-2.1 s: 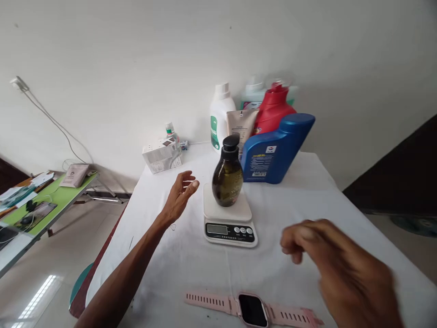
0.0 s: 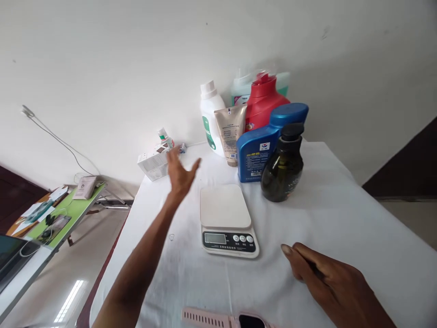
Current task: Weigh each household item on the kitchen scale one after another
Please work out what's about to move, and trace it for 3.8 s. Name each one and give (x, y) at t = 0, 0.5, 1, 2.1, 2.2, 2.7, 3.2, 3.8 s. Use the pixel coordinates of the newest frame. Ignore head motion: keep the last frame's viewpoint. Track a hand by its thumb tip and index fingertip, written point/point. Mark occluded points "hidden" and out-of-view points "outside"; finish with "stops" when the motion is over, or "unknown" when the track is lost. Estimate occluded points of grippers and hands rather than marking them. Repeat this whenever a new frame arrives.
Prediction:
large white carton: (154, 164) (160, 162) (173, 168) (216, 188) (216, 188) (216, 188) (213, 187) (359, 203)
left hand: (199, 159)/(181, 146) (158, 165)/(148, 152) (169, 174)/(159, 162) (181, 196)/(181, 202) (182, 197)/(181, 202) (183, 195)/(183, 201) (195, 202)/(186, 173) (289, 219)/(262, 174)

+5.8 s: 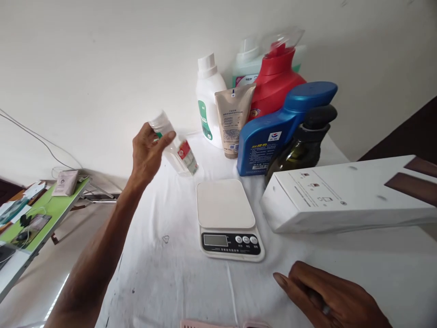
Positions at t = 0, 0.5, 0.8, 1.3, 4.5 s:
small clear bottle with white cap: (176, 148) (215, 176) (218, 178) (227, 141) (227, 141)
pastel wet wipes pack: (146, 149) (146, 149) (146, 149) (146, 149) (141, 168)
left hand: (176, 134)/(168, 130) (228, 170)/(221, 160) (232, 178)/(220, 156) (188, 196)/(189, 194) (142, 174)/(133, 174)
right hand: (280, 275)/(309, 309) (279, 276)/(311, 309) (279, 276)/(313, 308) (273, 270)/(310, 298) (274, 267)/(301, 293)

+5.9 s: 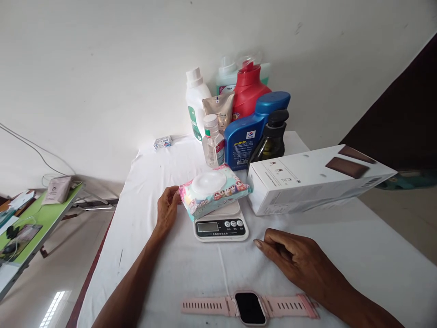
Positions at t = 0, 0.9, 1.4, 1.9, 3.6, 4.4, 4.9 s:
pastel wet wipes pack: (214, 190) (212, 189) (204, 183) (334, 149) (325, 153) stops
small white and blue box: (163, 142) (163, 142) (163, 142) (163, 142) (180, 159) (215, 194) (215, 194)
left hand: (182, 190)/(183, 191) (203, 207)/(186, 173) (206, 193)/(189, 175) (326, 173)/(298, 133) (185, 163)/(175, 152) (177, 189)/(178, 186) (181, 193)/(184, 189)
right hand: (258, 239)/(285, 257) (259, 239)/(283, 257) (260, 241)/(284, 259) (262, 241)/(283, 260) (259, 240)/(282, 260) (258, 245)/(285, 262) (227, 257)/(254, 265)

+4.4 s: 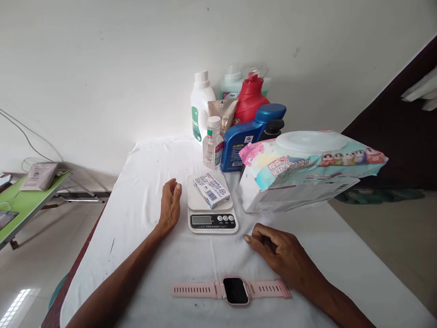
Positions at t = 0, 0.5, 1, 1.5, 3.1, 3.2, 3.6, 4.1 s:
left hand: (176, 182)/(176, 180) (180, 186)/(181, 183) (183, 186)/(183, 184) (197, 195)/(186, 177) (323, 275)/(307, 232) (298, 250)/(288, 230) (204, 169)/(197, 162) (218, 149)/(207, 145)
right hand: (247, 236)/(269, 251) (220, 245)/(243, 253) (224, 255)/(251, 258) (236, 265)/(257, 269) (230, 268)/(220, 272) (224, 260)/(229, 270) (222, 262)/(243, 268) (224, 260)/(243, 267)

